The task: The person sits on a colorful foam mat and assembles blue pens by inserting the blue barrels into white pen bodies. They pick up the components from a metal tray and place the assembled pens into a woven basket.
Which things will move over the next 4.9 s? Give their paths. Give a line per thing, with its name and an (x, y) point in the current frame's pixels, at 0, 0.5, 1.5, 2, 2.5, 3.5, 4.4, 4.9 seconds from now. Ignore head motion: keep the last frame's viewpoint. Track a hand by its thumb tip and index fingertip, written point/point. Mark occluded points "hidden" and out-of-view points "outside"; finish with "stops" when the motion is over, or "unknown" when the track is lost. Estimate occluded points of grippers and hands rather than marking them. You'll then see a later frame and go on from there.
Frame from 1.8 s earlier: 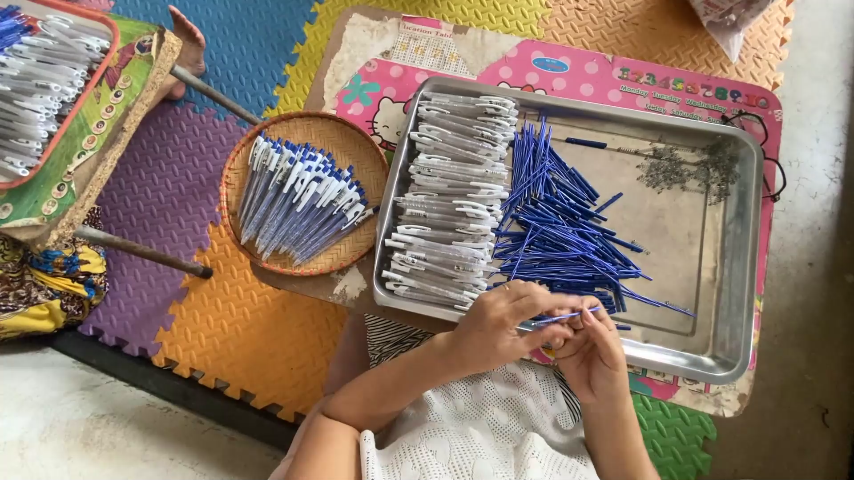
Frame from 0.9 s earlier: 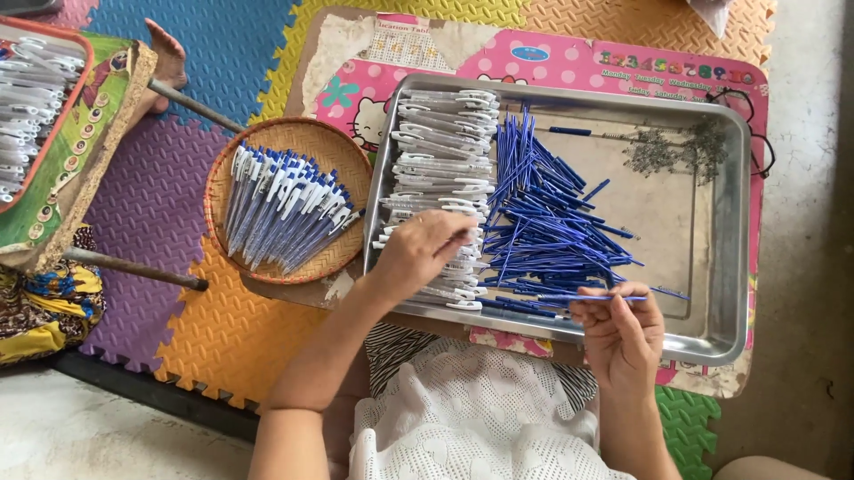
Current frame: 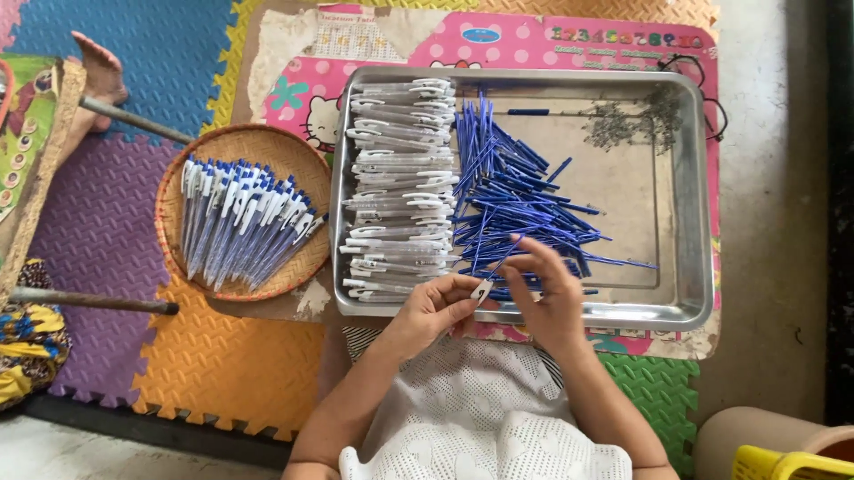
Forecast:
white and clear pen body: (472, 301) (471, 296) (452, 277) (474, 255) (481, 283) (497, 303) (500, 319) (513, 300)
short dark blue pen plunger: (559, 169) (559, 169) (570, 201) (525, 239) (545, 260) (538, 259) hidden hidden
left hand: (476, 304)/(487, 286) (472, 296)/(485, 279) (468, 283)/(476, 265) (497, 262)/(503, 248) (495, 299)/(515, 280) (510, 320)/(538, 301) (506, 334)/(535, 327) (513, 325)/(544, 300)
right hand: (507, 273)/(517, 235) (499, 284)/(491, 253) (577, 213)/(572, 200) (544, 253)/(531, 236) (556, 253)/(549, 247) (567, 244)/(558, 232) (554, 260)/(534, 267) (554, 258)/(538, 258)

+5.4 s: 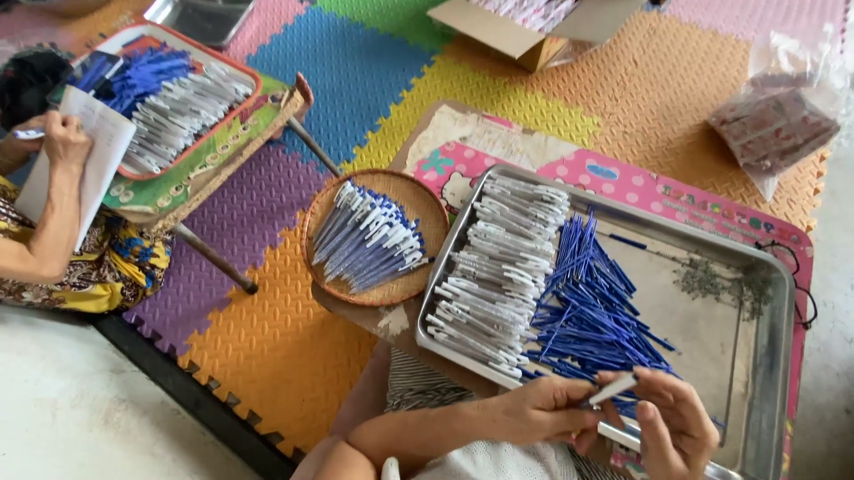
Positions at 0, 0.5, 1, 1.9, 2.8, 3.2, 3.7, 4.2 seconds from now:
white and clear pen body: (594, 399) (585, 409) (588, 426) (336, 210) hidden hidden hidden hidden
short dark blue pen plunger: hidden (626, 396) (630, 418) hidden hidden hidden hidden hidden
left hand: (594, 416)/(620, 417) (579, 419)/(606, 399) (581, 437)/(611, 419) (333, 217)/(332, 209) (498, 278)/(513, 260) (582, 345)/(599, 334) (590, 381)/(612, 369) (587, 440)/(602, 431)
right hand: (645, 400)/(636, 369) (591, 408)/(590, 366) (604, 424)/(584, 409) (696, 417)/(716, 402) (669, 425)/(681, 408) (663, 425)/(666, 408) (678, 425)/(680, 406) (717, 458)/(711, 421)

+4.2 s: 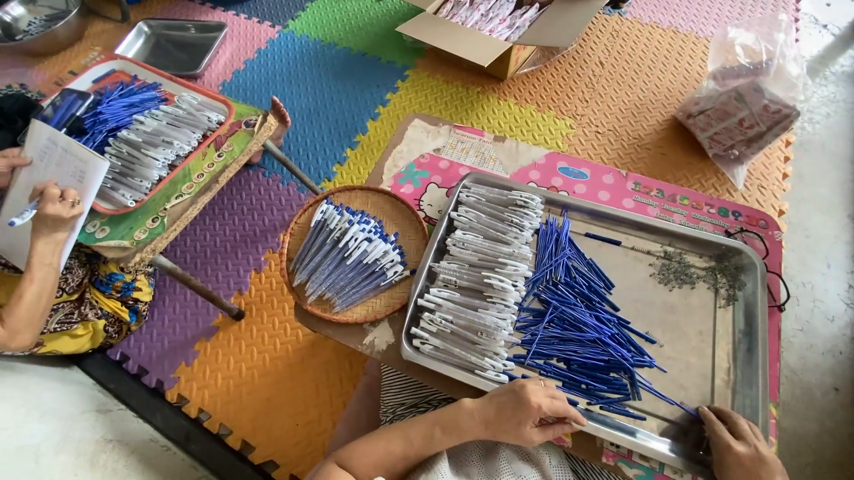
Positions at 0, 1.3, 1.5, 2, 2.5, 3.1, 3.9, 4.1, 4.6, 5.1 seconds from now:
thin blue ink refill: hidden hidden hidden hidden hidden hidden (636, 299) (625, 303) (567, 350) (640, 386)
left hand: (572, 432)/(587, 422) (571, 421)/(579, 418) (552, 372)/(570, 358) outside (535, 393)/(544, 391) (542, 422)/(554, 417) (531, 318)/(525, 301) (537, 324)/(533, 307) (567, 362)/(568, 345) (497, 251)/(538, 246)
right hand: (706, 440)/(696, 404) (600, 415)/(591, 409) (607, 411)/(600, 398) (663, 399)/(658, 391) (614, 309)/(609, 296) (555, 227)/(564, 235) (662, 301)/(648, 293) (646, 306)/(633, 297) (595, 346)/(582, 336) (664, 385)/(658, 377)

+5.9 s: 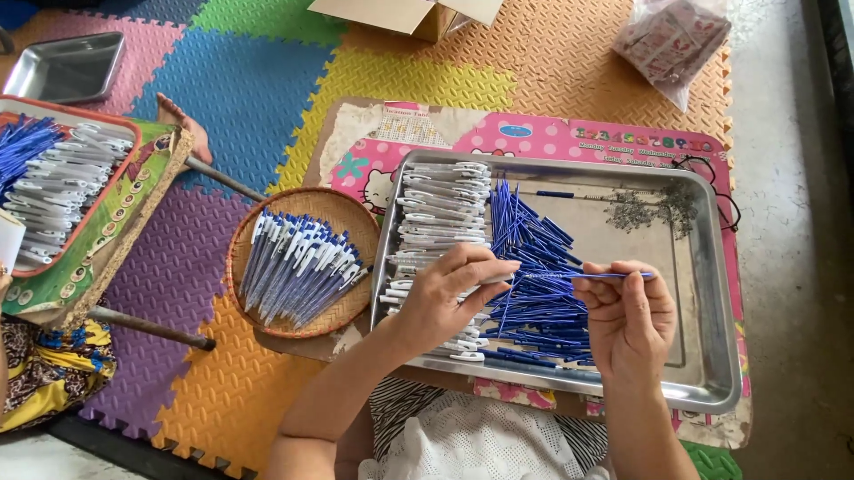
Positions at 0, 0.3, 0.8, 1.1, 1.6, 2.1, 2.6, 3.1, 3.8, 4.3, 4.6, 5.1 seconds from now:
white and clear pen body: (486, 280) (500, 290) (504, 347) (498, 361) (491, 372) (492, 370) (488, 306) (465, 322) (490, 368) (478, 370) stops
thin blue ink refill: (628, 341) (628, 341) (628, 341) (628, 341) (628, 341) (623, 343) (669, 334) (634, 316) (631, 322) hidden hidden hidden
left hand: (506, 285)/(518, 266) (510, 294)/(531, 282) (509, 355)/(518, 336) (503, 361)/(519, 341) (501, 372)/(520, 356) (500, 365)/(518, 341) (486, 293)/(497, 255) (478, 308)/(491, 280) (492, 378)/(518, 362) (486, 368)/(508, 353) stops
right hand: (639, 283)/(620, 267) (621, 288)/(601, 278) (523, 331)/(519, 324) (604, 355)/(594, 333) (652, 364)/(654, 353) (649, 369)/(642, 352) (721, 372)/(704, 351) (656, 349)/(651, 326) (582, 355)/(570, 335) (578, 331)/(575, 310) (573, 321)/(573, 307) (608, 289)/(601, 273)

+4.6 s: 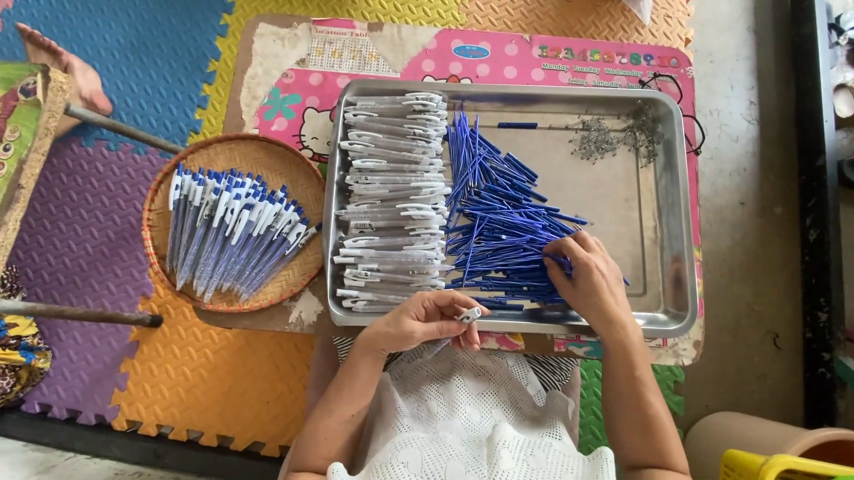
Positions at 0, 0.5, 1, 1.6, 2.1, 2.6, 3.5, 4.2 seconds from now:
short dark blue pen plunger: (570, 219) (570, 219) (574, 208) (572, 209) (574, 206) (574, 199) (579, 201) (582, 204)
right hand: (547, 264)/(546, 250) (581, 227)/(574, 211) (578, 223)/(572, 204) (578, 221)/(571, 204) (575, 217)/(573, 200) (581, 209)/(580, 200) (582, 208)/(583, 197) (593, 216)/(593, 203)

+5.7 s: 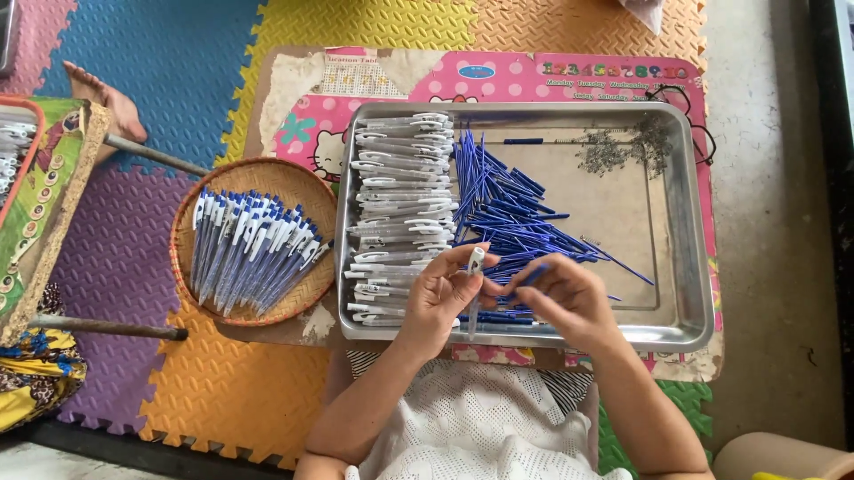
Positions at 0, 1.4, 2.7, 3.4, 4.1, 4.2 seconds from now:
white and clear pen body: (474, 287) (513, 315) (550, 308) (549, 323) (554, 301) (545, 297)
short dark blue pen plunger: (531, 277) hidden (604, 259) (591, 271) (584, 267) (570, 265)
left hand: (479, 276)/(486, 242) (530, 326)/(533, 305) (544, 330)/(564, 294) (547, 343)/(572, 304) (549, 326)/(561, 286) (543, 326)/(557, 288)
right hand: (517, 296)/(512, 280) (539, 299)/(536, 298) (594, 276)/(579, 273) (601, 266)/(582, 260) (534, 313)/(551, 224) (525, 307)/(528, 236)

